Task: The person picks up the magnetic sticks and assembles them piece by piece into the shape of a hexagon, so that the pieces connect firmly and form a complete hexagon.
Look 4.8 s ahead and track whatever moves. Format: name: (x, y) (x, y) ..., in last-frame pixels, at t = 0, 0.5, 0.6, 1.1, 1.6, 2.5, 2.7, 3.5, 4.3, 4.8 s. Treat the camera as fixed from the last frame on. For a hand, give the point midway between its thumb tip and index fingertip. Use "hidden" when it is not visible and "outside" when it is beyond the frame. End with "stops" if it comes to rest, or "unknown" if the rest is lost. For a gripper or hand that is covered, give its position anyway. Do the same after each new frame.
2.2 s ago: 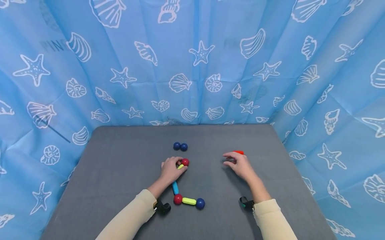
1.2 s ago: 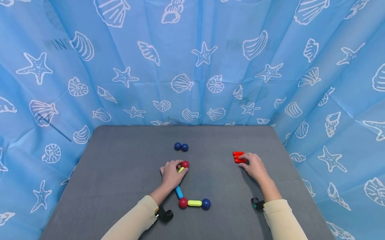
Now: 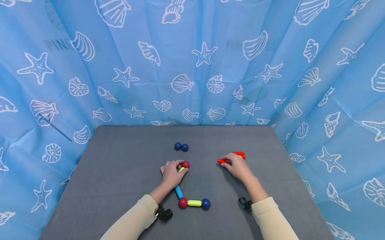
magnetic stick-and-ball assembly: (179, 192) (179, 192) (179, 192) (179, 192) (179, 193) (177, 195) (176, 196) (176, 200) stops
red magnetic stick: (223, 161) (211, 160) (210, 160) (201, 163) (194, 165) (190, 165) (189, 166) (185, 168) stops
dark blue magnetic ball: (185, 147) (185, 147) (185, 147) (185, 147) (185, 147) (185, 147) (185, 147) (185, 147) (186, 148) (191, 153)
right hand: (225, 162) (213, 162) (211, 162) (203, 164) (197, 165) (198, 163) (199, 162) (194, 148) (190, 148) (195, 153)

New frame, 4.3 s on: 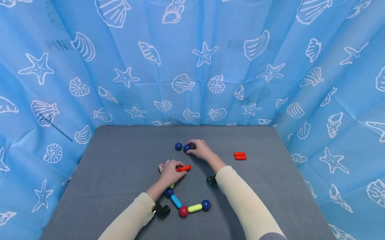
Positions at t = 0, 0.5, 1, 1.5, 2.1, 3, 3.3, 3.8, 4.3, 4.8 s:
magnetic stick-and-ball assembly: (176, 201) (176, 201) (176, 201) (176, 201) (178, 203) (183, 204) (183, 204) (183, 205) stops
red magnetic stick: (241, 158) (241, 158) (241, 158) (241, 158) (241, 158) (241, 158) (241, 159) (239, 161) (225, 161) (211, 164)
dark blue magnetic ball: (187, 148) (192, 153) (196, 162) (195, 165) (189, 164) (187, 163) (186, 163) (186, 163) (183, 165) (183, 165)
right hand: (190, 148) (195, 153) (199, 162) (199, 165) (216, 161) (244, 157) (244, 159) (241, 162) (227, 162) (214, 165)

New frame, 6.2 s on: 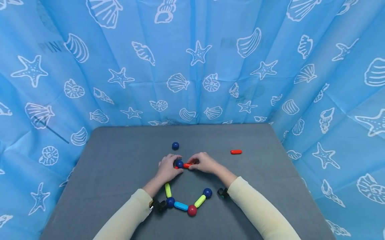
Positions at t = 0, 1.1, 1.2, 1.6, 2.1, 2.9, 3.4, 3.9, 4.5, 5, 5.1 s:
red magnetic stick: (188, 165) (180, 169) (181, 169) (181, 169) (181, 169) (184, 168) (187, 167) (190, 166) stops
dark blue magnetic ball: (179, 164) (171, 169) (170, 169) (170, 169) (170, 168) (174, 167) (177, 166) (181, 164) stops
dark blue magnetic ball: (176, 146) (176, 146) (176, 146) (176, 145) (179, 149) (194, 159) (196, 167) (200, 167) stops
left hand: (187, 164) (181, 170) (181, 170) (181, 169) (182, 170) (185, 168) (188, 167) (191, 163) (211, 197) stops
right hand: (192, 166) (190, 150) (188, 148) (180, 145) (182, 148) (198, 159) (199, 167) (203, 167) (204, 164) (226, 151) (233, 150)

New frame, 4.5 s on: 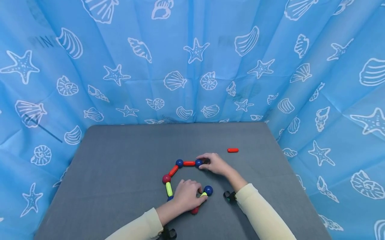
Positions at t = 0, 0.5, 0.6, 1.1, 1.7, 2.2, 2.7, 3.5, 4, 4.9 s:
magnetic stick-and-ball assembly: (180, 200) (179, 201) (179, 201) (179, 202) (180, 202) (179, 203) (180, 202) (187, 203) (187, 203) (183, 187)
red magnetic stick: (174, 171) (174, 171) (174, 171) (174, 171) (174, 171) (174, 171) (173, 171) (176, 171) (178, 170) (181, 159)
red magnetic stick: (189, 163) (189, 164) (189, 164) (189, 164) (189, 164) (189, 164) (190, 166) (193, 165) (194, 166) (197, 157)
red magnetic stick: (233, 150) (233, 150) (233, 150) (229, 152) (207, 171) (204, 172) (204, 175) (207, 177) (207, 177) (207, 169)
dark blue magnetic ball: (179, 163) (179, 163) (179, 163) (179, 163) (179, 163) (179, 163) (180, 165) (184, 163) (184, 164) (188, 154)
left hand: (208, 196) (209, 197) (209, 197) (209, 197) (210, 196) (210, 196) (209, 192) (200, 179) (183, 185) (182, 172)
right hand: (201, 163) (223, 149) (230, 149) (232, 154) (211, 171) (207, 173) (207, 176) (210, 177) (208, 175) (208, 168)

